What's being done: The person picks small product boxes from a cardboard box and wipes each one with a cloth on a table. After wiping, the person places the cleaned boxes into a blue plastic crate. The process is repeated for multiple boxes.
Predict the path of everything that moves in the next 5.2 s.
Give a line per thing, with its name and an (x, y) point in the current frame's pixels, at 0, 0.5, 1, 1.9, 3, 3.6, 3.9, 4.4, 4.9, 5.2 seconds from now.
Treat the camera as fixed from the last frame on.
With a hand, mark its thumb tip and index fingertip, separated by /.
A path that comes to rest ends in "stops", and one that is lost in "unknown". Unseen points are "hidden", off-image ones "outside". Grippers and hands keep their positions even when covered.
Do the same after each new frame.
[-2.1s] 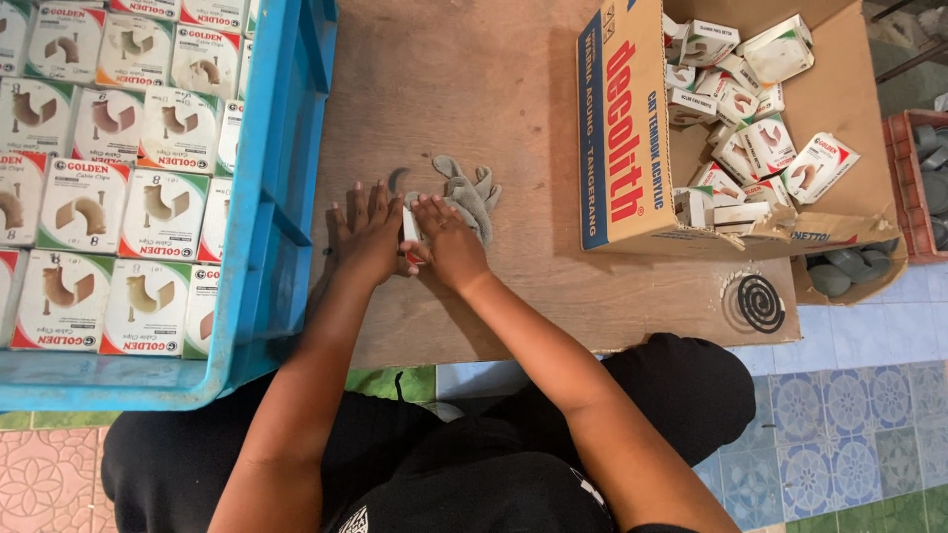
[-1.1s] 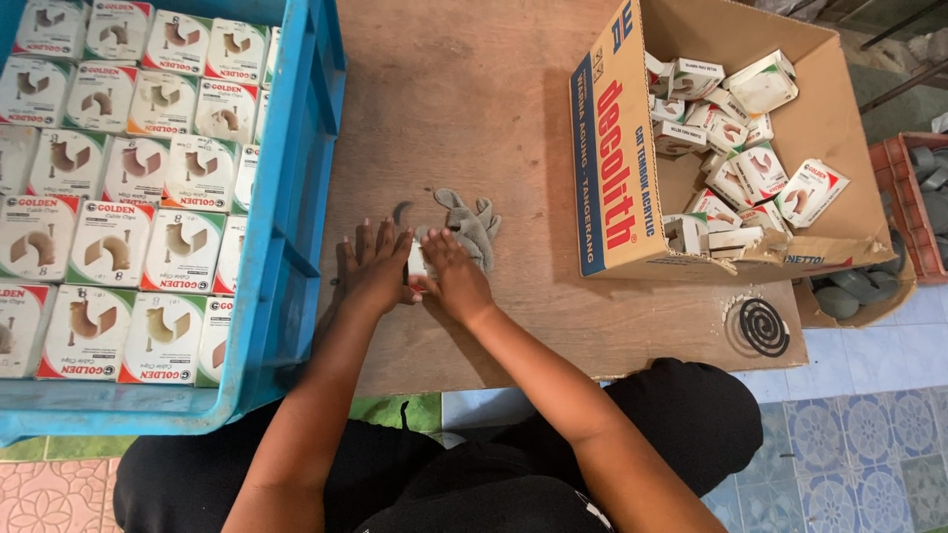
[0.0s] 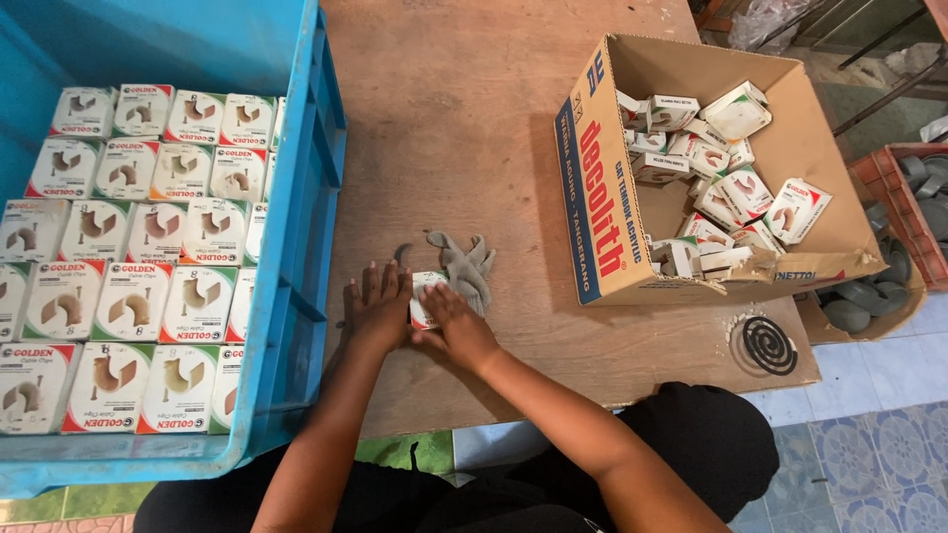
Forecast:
right hand: (413, 337)/(419, 296) (411, 348)/(419, 300) (407, 349)/(413, 305) (403, 311)/(412, 275) (420, 359)/(421, 325) (430, 349)/(425, 328) (443, 345)/(433, 329) (427, 352)/(420, 326) (410, 338)/(409, 299) (403, 309)/(411, 273)

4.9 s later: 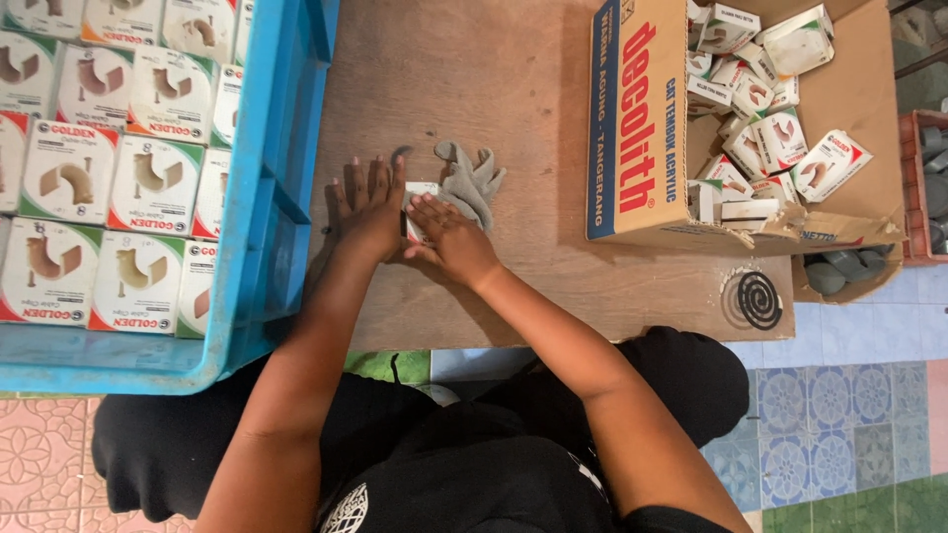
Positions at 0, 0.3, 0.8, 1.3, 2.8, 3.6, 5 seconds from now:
left hand: (417, 254)/(397, 157) (421, 252)/(401, 160) (421, 252)/(414, 174) (418, 248)/(414, 174) (423, 257)/(413, 174) (411, 239)/(404, 156) (418, 248)/(412, 167)
right hand: (405, 254)/(407, 210) (400, 220)/(411, 180) (423, 257)/(434, 212) (416, 247)/(429, 202) (421, 270)/(423, 247) (400, 237)/(410, 197) (403, 235)/(416, 185)

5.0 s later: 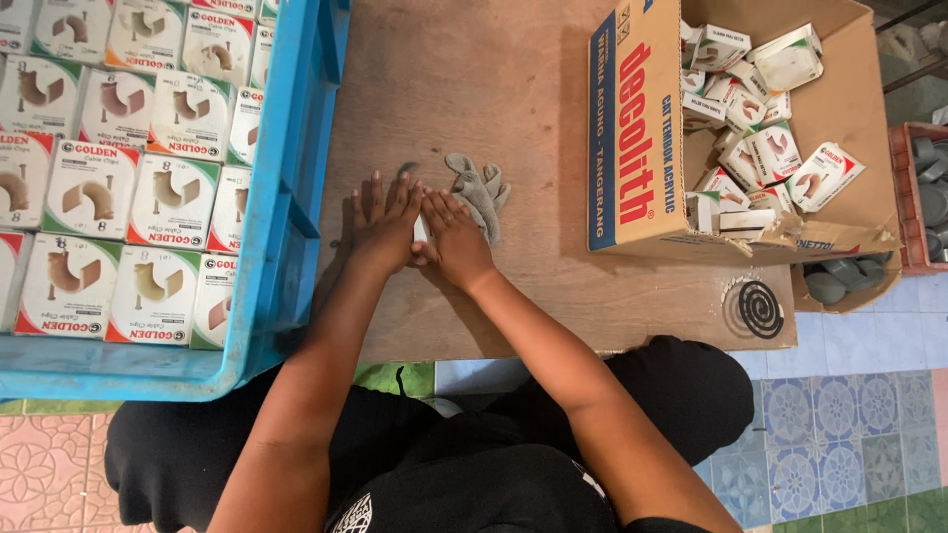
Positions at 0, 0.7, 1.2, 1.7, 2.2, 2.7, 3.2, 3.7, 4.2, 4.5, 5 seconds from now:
grey glove used as wiping cloth: (478, 194) (477, 207) (478, 208) (475, 211) (469, 214) (473, 213) (474, 202) (479, 201) (479, 205) (484, 191) (485, 190)
right hand: (409, 248)/(421, 199) (428, 291)/(428, 238) (418, 282)/(426, 233) (428, 286)/(423, 248) (417, 283)/(411, 254) (415, 281)/(410, 250) (414, 262)/(413, 225) (416, 251)/(415, 220) (420, 255)/(417, 228) (430, 231)/(431, 203) (435, 229)/(434, 205)

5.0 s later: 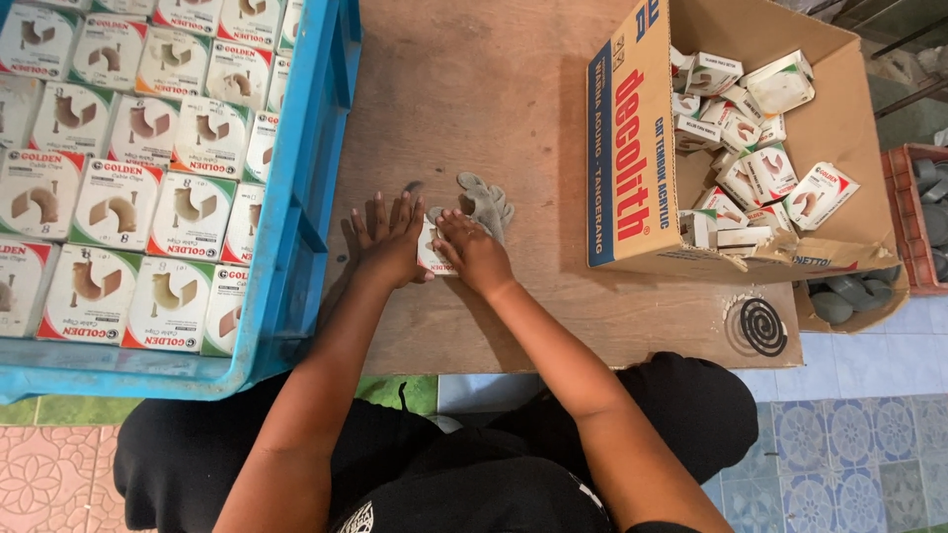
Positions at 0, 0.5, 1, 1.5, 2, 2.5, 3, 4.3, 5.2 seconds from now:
small white Golden cable clips box: (436, 244) (431, 244) (442, 243) (450, 221) (453, 219) (445, 216) (444, 241) stops
grey glove used as wiping cloth: (484, 206) (485, 208) (496, 202) (504, 201) (504, 201) (504, 201) (504, 201) (491, 196) (487, 209)
left hand: (432, 277)/(419, 198) (430, 271)/(421, 198) (432, 276)/(424, 205) (433, 253)/(441, 186) (447, 243)/(443, 198) (436, 217)/(438, 211) (453, 271)/(451, 243) (451, 272)/(437, 216) (449, 278)/(423, 208)
right hand: (437, 244)/(437, 221) (427, 252)/(430, 223) (446, 253)/(459, 205) (452, 254)/(455, 192) (448, 248)/(456, 206) (462, 224)/(460, 201) (469, 253)/(454, 244) (470, 211)/(458, 199) (439, 265)/(436, 237)

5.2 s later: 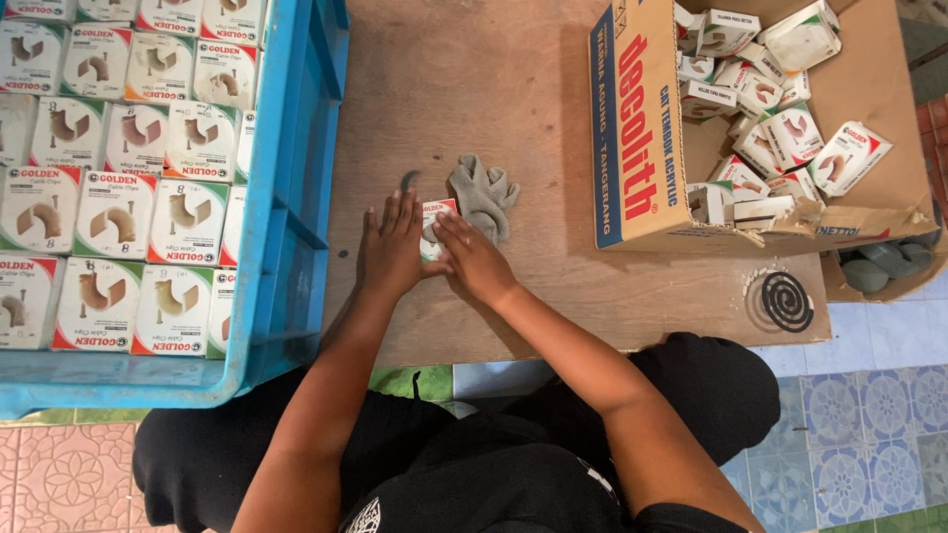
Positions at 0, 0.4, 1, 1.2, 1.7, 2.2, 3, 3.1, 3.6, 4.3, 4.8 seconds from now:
left hand: (449, 269)/(418, 199) (440, 268)/(421, 201) (437, 271)/(423, 199) (435, 272)/(421, 199) (430, 269)/(410, 191) (422, 264)/(404, 187) (438, 278)/(423, 193) (437, 279)/(425, 198) (436, 267)/(421, 190) (433, 270)/(413, 195) (433, 275)/(427, 206)
right hand: (437, 256)/(433, 228) (416, 244)/(431, 192) (414, 260)/(431, 205) (425, 306)/(432, 247) (416, 295)/(419, 248) (410, 272)/(412, 231) (455, 293)/(435, 261) (444, 288)/(426, 254) (437, 269)/(431, 232) (452, 219)/(459, 189) (442, 281)/(431, 204)

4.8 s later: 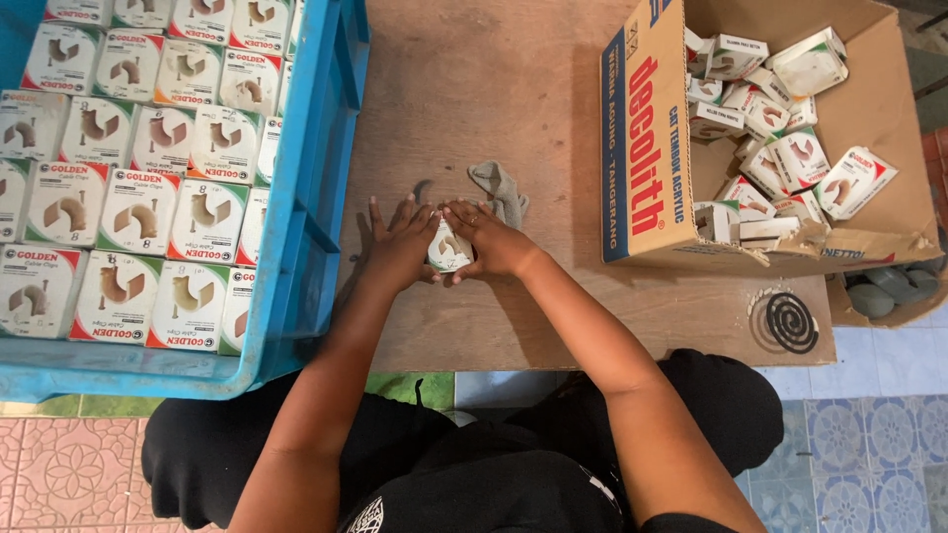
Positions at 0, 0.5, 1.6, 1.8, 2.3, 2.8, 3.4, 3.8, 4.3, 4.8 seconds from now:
small white Golden cable clips box: (450, 244) (450, 247) (474, 248) (449, 204) (282, 64) (141, 57) (132, 93) (125, 110) (153, 129) (108, 105)
left hand: (442, 281)/(438, 213) (436, 278)/(441, 219) (465, 298)/(447, 204) (436, 269)/(421, 159) (256, 145)/(238, 4) (126, 120)/(108, 15) (111, 141)/(105, 67) (100, 146)/(115, 86) (121, 145)/(138, 98) (90, 139)/(92, 62)
right hand: (450, 286)/(443, 212) (455, 282)/(447, 217) (492, 302)/(475, 195) (471, 266)/(449, 148) (308, 144)/outside (178, 121)/(138, 4) (139, 134)/(131, 47) (129, 150)/(121, 58) (176, 144)/(193, 136) (101, 136)/(121, 65)

